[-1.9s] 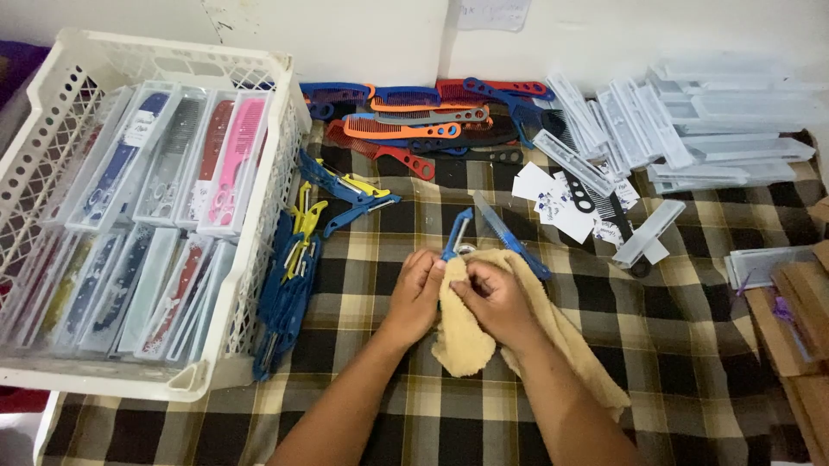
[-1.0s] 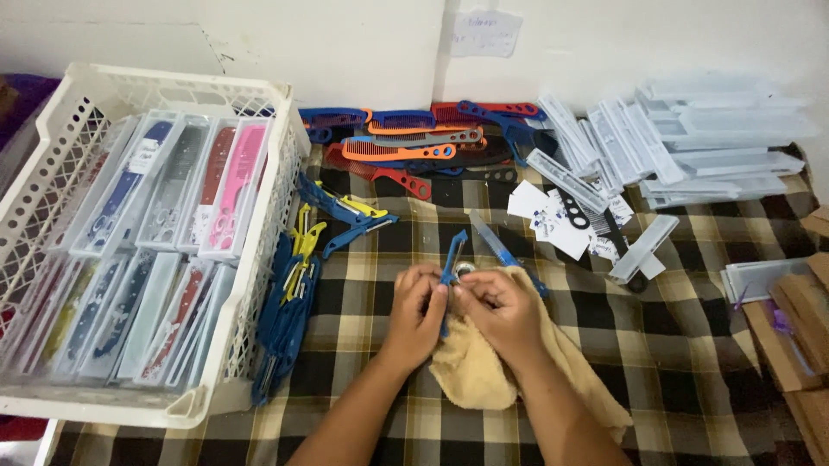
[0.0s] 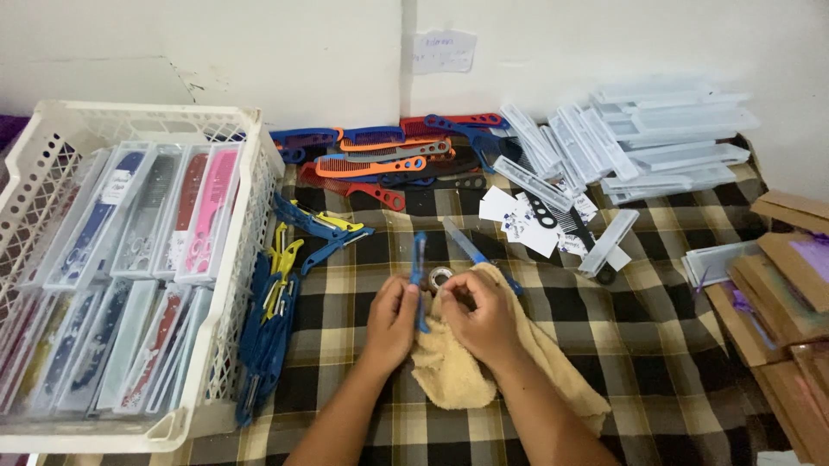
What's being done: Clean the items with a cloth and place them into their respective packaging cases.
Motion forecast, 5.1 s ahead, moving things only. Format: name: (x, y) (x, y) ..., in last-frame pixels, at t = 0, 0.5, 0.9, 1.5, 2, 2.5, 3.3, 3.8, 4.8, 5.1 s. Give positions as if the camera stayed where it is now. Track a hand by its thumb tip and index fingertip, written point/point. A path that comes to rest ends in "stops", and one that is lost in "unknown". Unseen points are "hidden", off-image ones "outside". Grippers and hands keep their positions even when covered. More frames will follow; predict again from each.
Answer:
blue plastic peeler: (418, 278) (391, 267) (403, 271) (398, 275) (400, 278) (400, 279) (406, 279) (405, 279) (387, 267) (393, 269)
blue utility knife: (477, 255) (477, 255) (477, 256) (453, 280) (446, 282) (447, 283) (448, 282) (448, 287) (497, 243) (495, 240)
left hand: (412, 282)/(415, 307) (388, 275)/(405, 274) (392, 279)/(406, 266) (388, 278)/(407, 265) (392, 280)/(406, 265) (392, 281)/(406, 269) (397, 284)/(406, 276) (397, 282)/(408, 277) (384, 271)/(397, 254) (391, 275)/(402, 264)
right hand: (442, 293)/(443, 290) (492, 245)/(496, 245) (483, 276)/(485, 258) (457, 290)/(453, 287) (453, 296)/(448, 278) (454, 291)/(453, 273) (462, 288)/(453, 278) (458, 291)/(449, 282) (499, 254)/(500, 236) (469, 304)/(468, 287)

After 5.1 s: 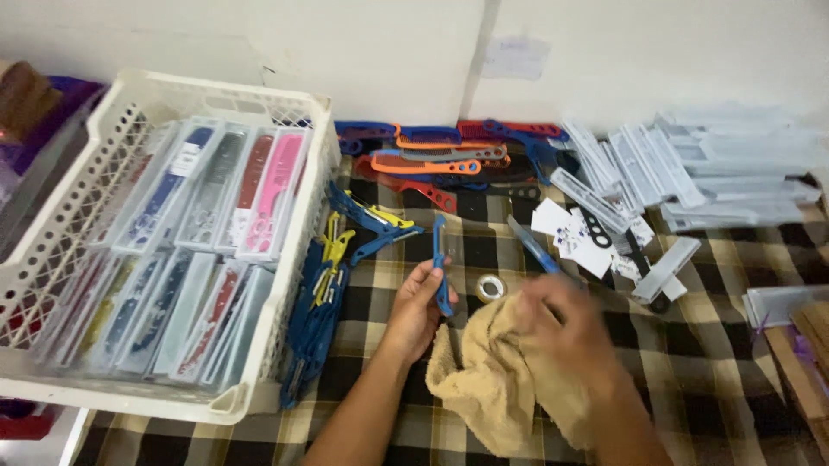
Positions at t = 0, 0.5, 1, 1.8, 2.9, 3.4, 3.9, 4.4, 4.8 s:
blue plastic peeler: (440, 265) (472, 272) (470, 264) (481, 269) (484, 275) stops
tan cleaning cloth: (503, 369) (531, 373) (516, 312) (511, 309) stops
left hand: (438, 270)/(449, 261) (464, 281)/(472, 287) (462, 277)/(468, 288) (472, 280)/(473, 293) (474, 279)/(472, 301) stops
right hand: (517, 309)/(517, 292) (563, 355)/(567, 348) (532, 250)/(526, 252) (503, 269)/(504, 260) (497, 274)/(510, 244) (497, 275)/(510, 243) (507, 267)/(521, 242) (490, 279)/(502, 247) (503, 274)/(515, 244)

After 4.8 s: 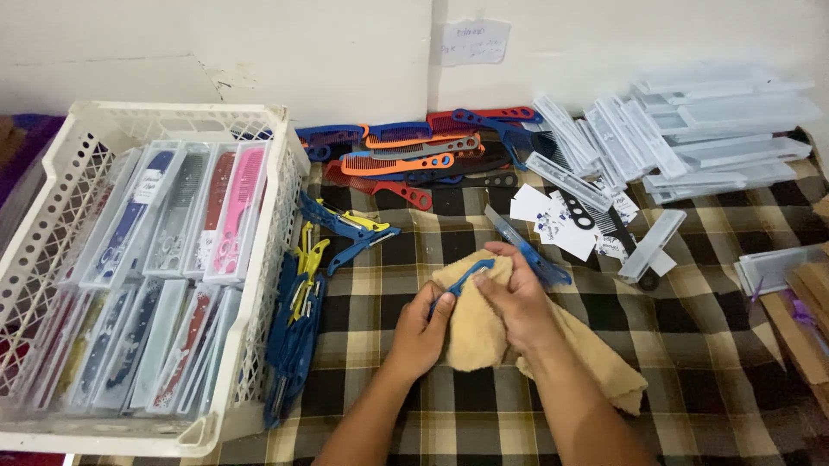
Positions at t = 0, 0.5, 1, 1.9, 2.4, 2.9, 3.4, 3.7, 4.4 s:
blue plastic peeler: (457, 286) (454, 285) (456, 283) (465, 311) (455, 299) (447, 278) (447, 280) (454, 282) (466, 291)
tan cleaning cloth: (482, 318) (479, 324) (481, 321) (486, 339) (484, 322) (475, 314) (471, 314) (481, 305) (485, 314)
left hand: (448, 294)/(449, 314) (446, 295)/(447, 314) (445, 290)/(445, 315) (457, 318)/(452, 337) (447, 310)/(440, 329) (435, 285)/(436, 308) (437, 284)/(437, 308) (443, 286)/(442, 313) (449, 287)/(459, 315)
right hand: (476, 280)/(487, 247) (464, 289)/(472, 249) (472, 275)/(483, 241) (490, 310)/(494, 278) (487, 288)/(495, 269) (464, 280)/(470, 251) (468, 272)/(471, 250) (485, 262)/(484, 244) (493, 282)/(488, 249)

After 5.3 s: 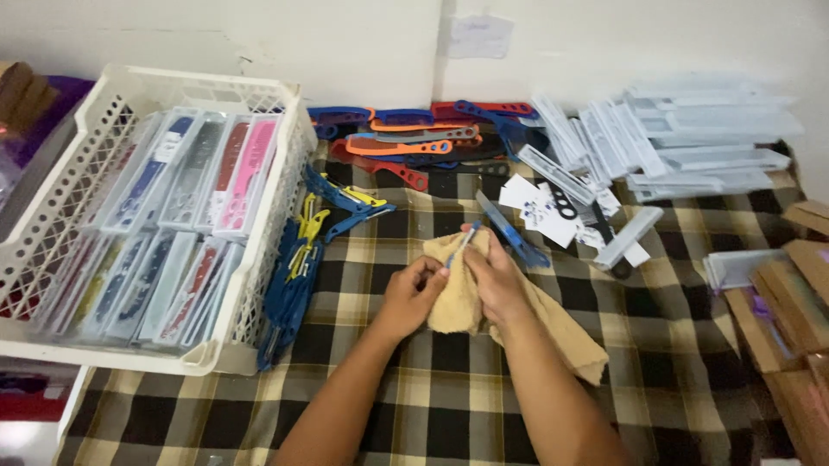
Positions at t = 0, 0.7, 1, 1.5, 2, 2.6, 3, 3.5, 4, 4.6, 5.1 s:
blue plastic peeler: (452, 256) (468, 249) (479, 232) (489, 238) (475, 234) (480, 234) (476, 244) (482, 231) (486, 224) (497, 225) (496, 225)
tan cleaning cloth: (462, 291) (475, 293) (486, 282) (488, 288) (505, 268) (498, 271) (497, 269) (503, 266) (497, 270) stops
left hand: (445, 269)/(443, 276) (460, 274)/(449, 272) (465, 249)/(462, 260) (475, 253)/(465, 264) (463, 244)/(458, 258) (471, 246)/(462, 259) (480, 263)/(468, 258) (483, 244)/(471, 245) (491, 255)/(480, 253) (492, 256)/(492, 230) (489, 261)/(496, 234)
right hand: (466, 253)/(466, 229) (472, 248)/(482, 224) (486, 229)/(504, 196) (506, 224)/(517, 196) (528, 216)/(557, 209) (498, 222)/(512, 216) (496, 224)/(510, 217) (521, 211)/(535, 207) (493, 224)/(517, 203) (508, 225)/(528, 201) (511, 220)/(527, 200)

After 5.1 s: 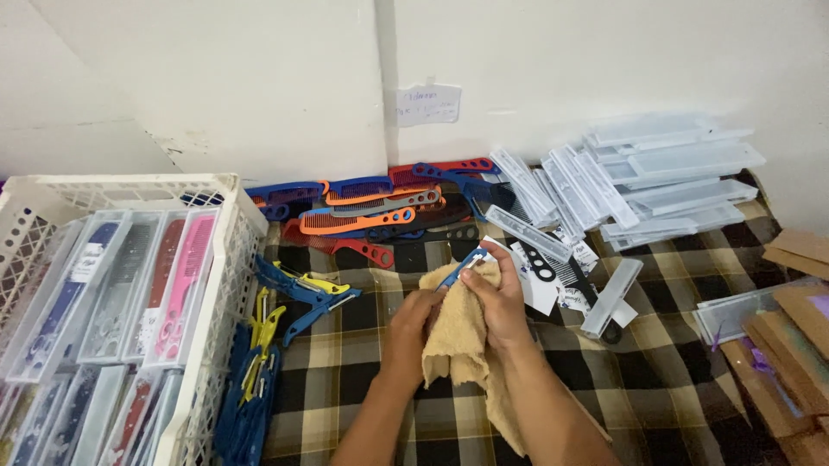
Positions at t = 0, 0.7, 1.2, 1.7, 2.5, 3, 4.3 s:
blue plastic peeler: (449, 280) (437, 282) (441, 288) (437, 286) (428, 278) (456, 274) (464, 273)
left hand: (447, 319)/(450, 290) (426, 295)/(429, 294) (429, 302)/(432, 296) (430, 299)/(429, 296) (420, 296)/(415, 295) (437, 314)/(431, 309) (445, 323)/(438, 323)
right hand: (465, 272)/(481, 246) (475, 269)/(489, 255) (459, 272)/(472, 264) (468, 268)/(481, 261) (476, 277)/(474, 260) (446, 294)/(457, 262) (457, 285)/(471, 249)

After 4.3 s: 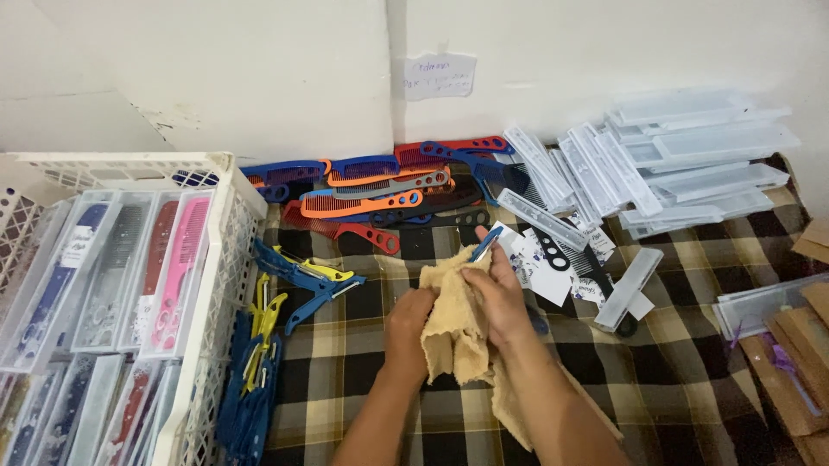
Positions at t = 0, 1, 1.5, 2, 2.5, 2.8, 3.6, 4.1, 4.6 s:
blue plastic peeler: (473, 258) (459, 254) (475, 256) (464, 281) (425, 251) (454, 250) (471, 264) (463, 262) (471, 257)
tan cleaning cloth: (459, 324) (446, 324) (454, 326) (449, 335) (451, 308) (446, 317) (460, 330) (455, 324) (454, 322)
left hand: (452, 310)/(445, 310) (430, 288)/(426, 303) (435, 289)/(435, 287) (431, 284)/(432, 277) (407, 270)/(410, 274) (435, 285)/(431, 283) (449, 307)/(444, 304) (440, 298)/(439, 298) (444, 297)/(431, 304)
right hand: (466, 271)/(481, 233) (450, 273)/(458, 241) (461, 273)/(471, 236) (448, 292)/(458, 252) (471, 262)/(479, 234) (452, 271)/(462, 236) (463, 283)/(470, 249) (459, 280)/(462, 248) (458, 275)/(466, 243)

